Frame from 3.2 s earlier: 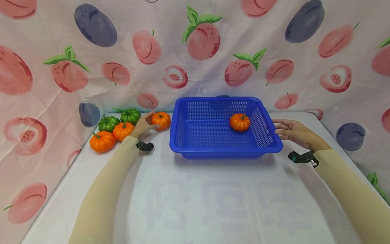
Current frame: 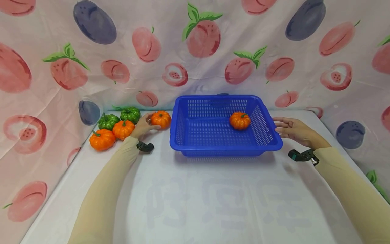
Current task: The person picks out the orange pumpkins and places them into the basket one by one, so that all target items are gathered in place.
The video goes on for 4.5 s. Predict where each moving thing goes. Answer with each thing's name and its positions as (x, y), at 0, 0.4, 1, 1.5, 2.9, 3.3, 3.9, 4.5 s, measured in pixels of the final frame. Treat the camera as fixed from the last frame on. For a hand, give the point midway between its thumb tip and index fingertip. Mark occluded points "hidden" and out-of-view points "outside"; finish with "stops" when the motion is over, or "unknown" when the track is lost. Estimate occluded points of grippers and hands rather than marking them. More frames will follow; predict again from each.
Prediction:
small orange pumpkin: (161, 120) (161, 120) (161, 120) (160, 119) hidden (153, 113) (151, 109) (152, 105)

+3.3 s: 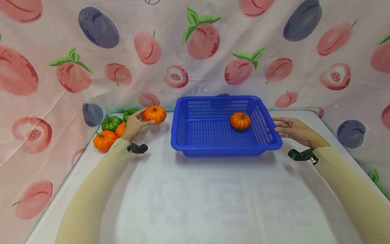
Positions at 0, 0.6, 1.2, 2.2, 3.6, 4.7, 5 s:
small orange pumpkin: (155, 115) (152, 110) (153, 106) (171, 102) (199, 101) (216, 107) (219, 108)
left hand: (153, 114) (149, 109) (151, 105) (169, 101) (197, 99) (214, 105) (218, 106)

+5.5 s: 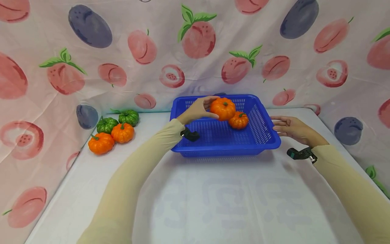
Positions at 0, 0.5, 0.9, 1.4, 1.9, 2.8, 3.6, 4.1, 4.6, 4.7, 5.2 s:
small orange pumpkin: (222, 109) (229, 112) (234, 117) (239, 121) (242, 124) (244, 130) (245, 134) stops
left hand: (221, 107) (227, 110) (232, 114) (238, 118) (241, 121) (244, 127) (245, 130) (246, 131) stops

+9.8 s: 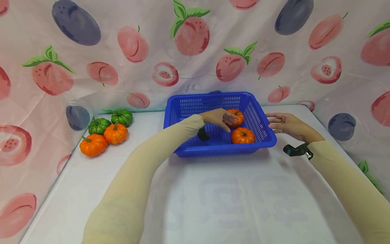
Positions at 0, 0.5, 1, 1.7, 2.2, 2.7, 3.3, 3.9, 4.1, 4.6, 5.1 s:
left hand: (235, 125) (231, 117) (224, 111) (211, 105) (204, 105) (193, 102) (180, 96) (161, 93) (154, 92) (139, 95) (127, 102)

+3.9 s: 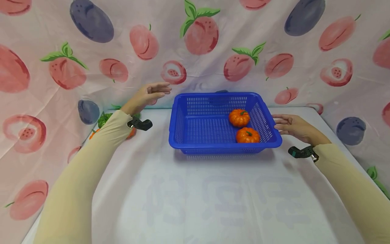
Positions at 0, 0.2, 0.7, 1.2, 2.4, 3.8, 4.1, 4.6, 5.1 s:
left hand: (169, 90) (162, 89) (148, 92) (135, 98) (105, 114) (94, 127) (95, 130) (98, 133) (100, 134)

